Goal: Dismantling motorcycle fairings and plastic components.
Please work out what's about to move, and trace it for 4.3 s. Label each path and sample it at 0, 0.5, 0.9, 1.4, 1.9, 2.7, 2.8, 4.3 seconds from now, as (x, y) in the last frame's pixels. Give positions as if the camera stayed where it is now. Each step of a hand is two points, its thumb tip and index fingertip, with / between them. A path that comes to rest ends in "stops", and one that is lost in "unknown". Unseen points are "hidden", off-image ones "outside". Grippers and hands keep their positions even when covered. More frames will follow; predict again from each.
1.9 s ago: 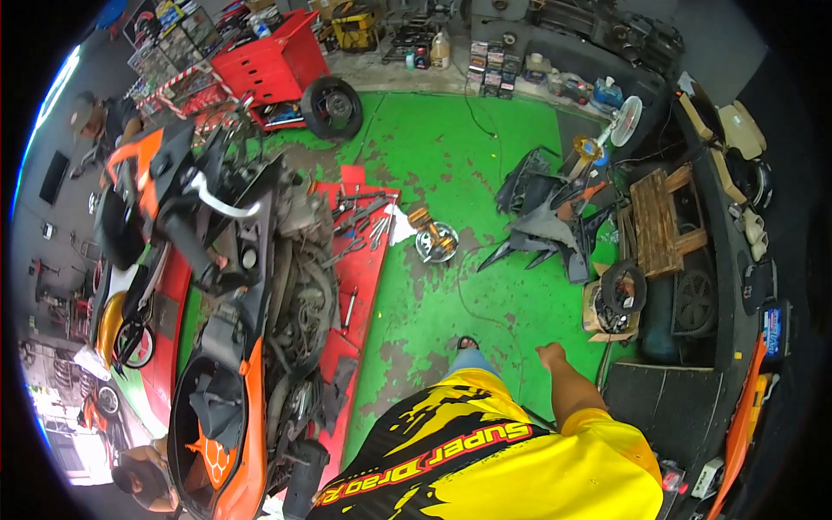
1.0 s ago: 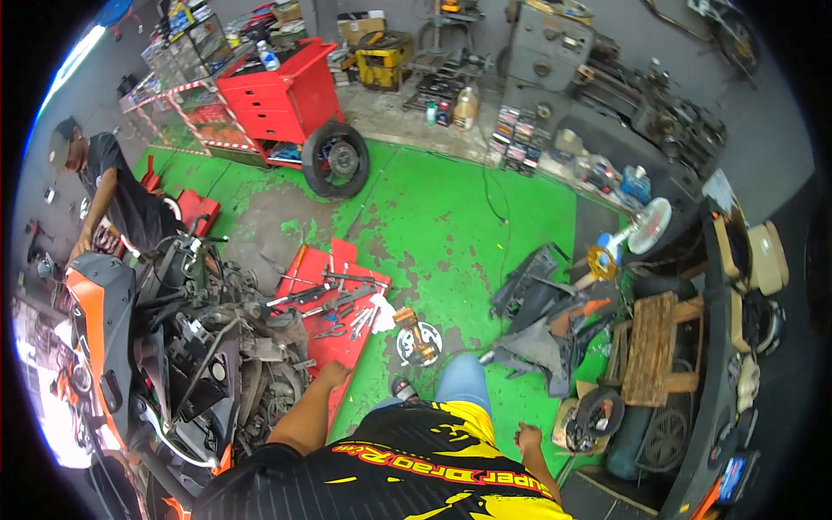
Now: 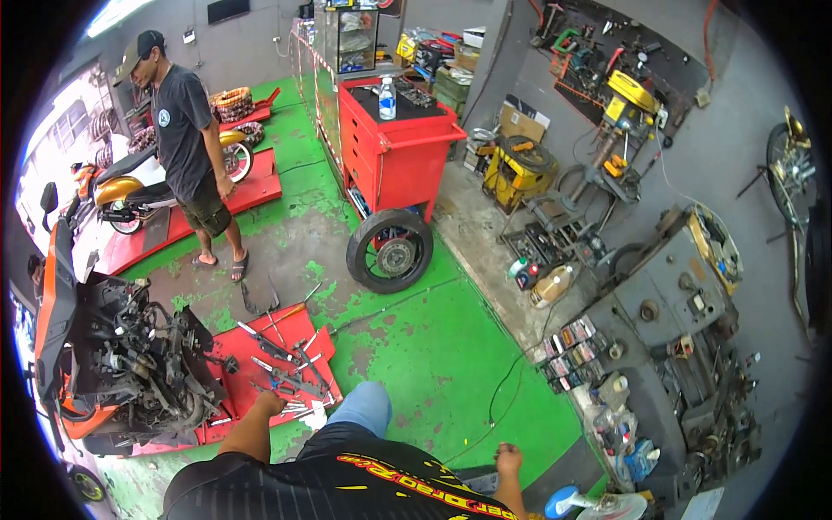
red tool cart top drawer: (356, 127) (356, 127) (356, 127) (356, 127) (365, 131) (347, 145) stops
left hand: (284, 401)/(276, 403) (313, 332)/(305, 337) (305, 291)/(301, 298) (326, 184)/(326, 190) (364, 127)/(369, 135) (330, 139)/(328, 148) (329, 140)/(327, 149) (372, 151)/(377, 149)
right hand: (502, 442)/(500, 445) (470, 341)/(476, 345) (438, 173)/(445, 170) (414, 151)/(418, 157) (420, 155)/(423, 158) stops

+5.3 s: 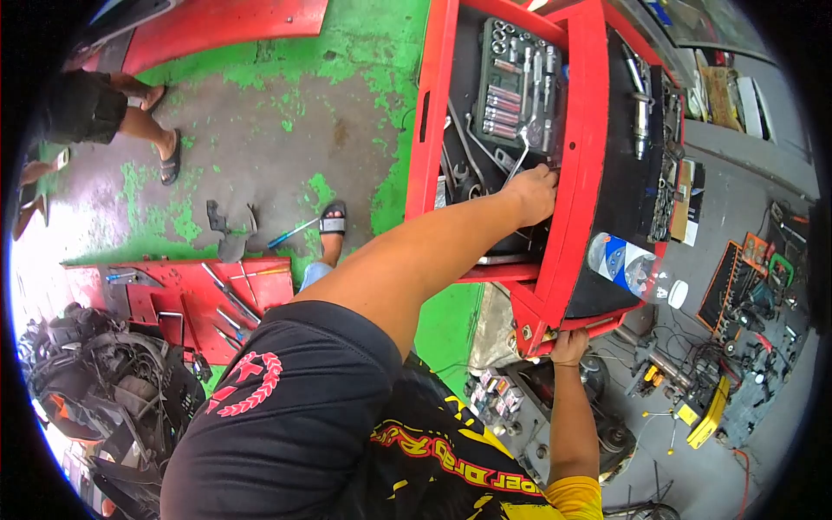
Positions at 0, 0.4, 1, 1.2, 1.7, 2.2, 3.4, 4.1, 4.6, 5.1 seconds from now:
red tool cart top drawer: (484, 136) (484, 136) (510, 143) (529, 141) (558, 170) stops
flat dark metal pry tool: hidden hidden (463, 109) (513, 119) (520, 127) (279, 340) (331, 493) (294, 519) (233, 481) (222, 452)
left hand: (540, 204)/(543, 196) (479, 158)/(487, 145) (467, 130)/(470, 135) (515, 139)/(514, 144) (515, 140)/(517, 146) (295, 346)/(292, 341) (341, 500)/(328, 497) (304, 519)/(305, 516) (263, 511)/(261, 506) (219, 508)/(218, 502)
right hand: (562, 321)/(561, 315) (560, 321)/(560, 309) (558, 316)/(557, 318) (557, 316)/(556, 314) (557, 315)/(556, 311) (562, 296)/(561, 291) (333, 492)/(324, 486) outside/(294, 519) (237, 484)/(238, 481) (220, 456)/(225, 449)

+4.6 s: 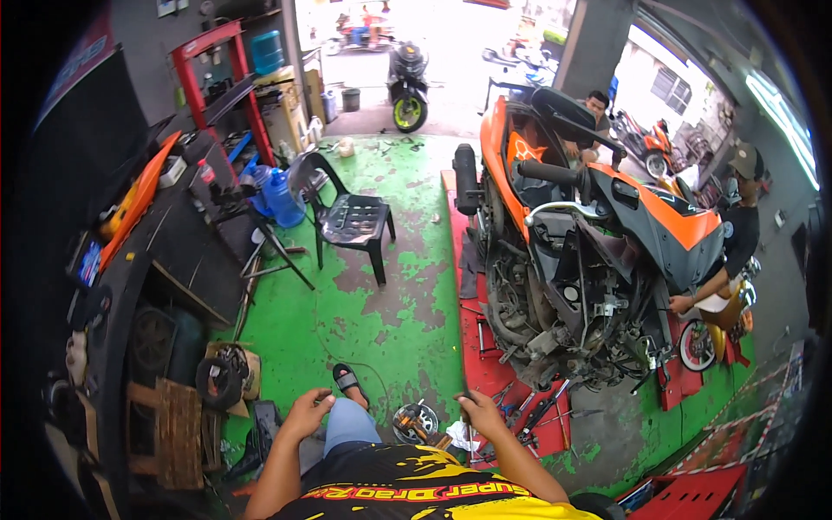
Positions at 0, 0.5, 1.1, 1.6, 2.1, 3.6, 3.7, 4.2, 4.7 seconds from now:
flat dark metal pry tool: (467, 394) (426, 365) (437, 359) (481, 268) (455, 235) (482, 134) (483, 134) (487, 129) hidden
long orange side fairing: (495, 156) (495, 156) (495, 156) (495, 156) (495, 156) (501, 161) (501, 159) (510, 157) (514, 156)
left hand: (332, 398)/(328, 390) (298, 278)/(300, 279) (369, 197)/(371, 200) (446, 137)/(448, 139) (490, 101)/(493, 105) (499, 118)/(514, 114) stops
right hand: (461, 399)/(456, 399) (427, 361)/(426, 371) (438, 361)/(439, 369) (477, 269)/(473, 273) (451, 232)/(448, 238) (480, 134)/(483, 136) (481, 133)/(483, 135) (486, 127)/(488, 128) (495, 125)/(493, 124)

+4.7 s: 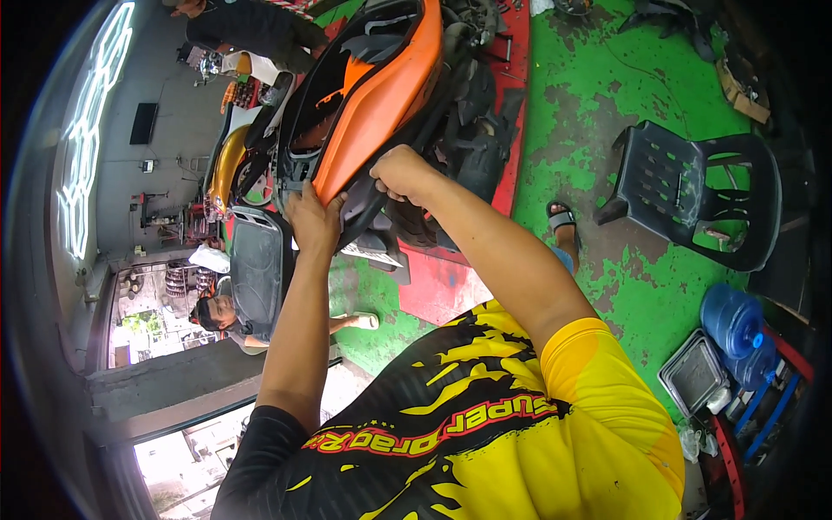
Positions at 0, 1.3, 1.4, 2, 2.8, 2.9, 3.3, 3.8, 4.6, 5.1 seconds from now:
long orange side fairing: (383, 101) (401, 85) (401, 82) (398, 115) (422, 139) (421, 141) (423, 138) (430, 143) (442, 141) (428, 138)
left hand: (344, 194)/(310, 180) (402, 131)/(373, 79) (404, 130)/(374, 80) (315, 189)/(311, 190) (314, 204)/(314, 217) (313, 204)/(314, 217) (311, 204)/(313, 218) (312, 205)/(314, 218) (311, 197)/(318, 216) (322, 170)/(318, 209)
right hand: (371, 169)/(374, 177) (427, 152)/(435, 159) (426, 152)/(426, 156) (425, 159)/(421, 165) (435, 20)/(457, 28) (438, 19)/(457, 30) (434, 18)/(447, 32) (437, 11)/(451, 19) outside/(451, 5) outside/(451, 10)

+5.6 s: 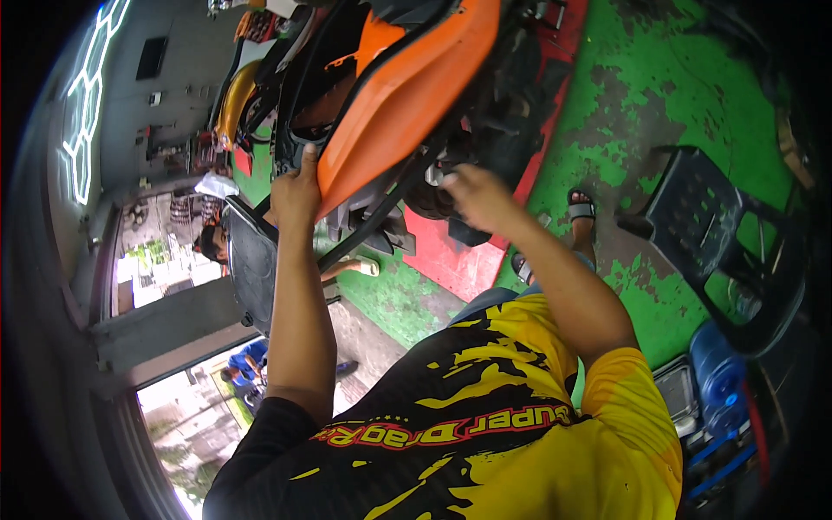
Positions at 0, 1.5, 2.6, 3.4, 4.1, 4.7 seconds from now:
long orange side fairing: (410, 94) (392, 81) (640, 105) hidden hidden hidden
left hand: (314, 145)/(308, 185) (311, 129)/(309, 162) (503, 142)/(493, 179) outside unknown
right hand: (450, 172)/(448, 181) (384, 143)/(378, 159) (693, 255)/(681, 258) unknown

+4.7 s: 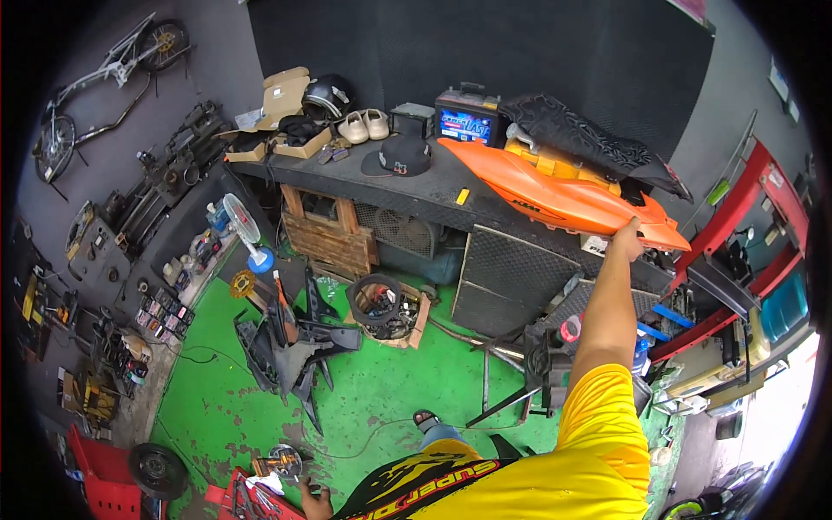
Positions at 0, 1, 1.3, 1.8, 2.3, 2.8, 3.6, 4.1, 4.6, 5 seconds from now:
flat dark metal pry tool: hidden hidden hidden hidden (333, 473) (312, 517) outside outside hidden hidden
left hand: (319, 489)/(304, 479) (324, 492)/(309, 489) (354, 508)/(337, 510) outside outside (513, 519)/(524, 511) outside/(485, 516) outside outside outside
right hand: (636, 217)/(631, 238) (595, 205)/(604, 233) (548, 180)/(575, 176) (362, 372)/(353, 370) (331, 471)/(336, 468) (306, 512)/(310, 508) (300, 515)/(295, 509) outside outside outside

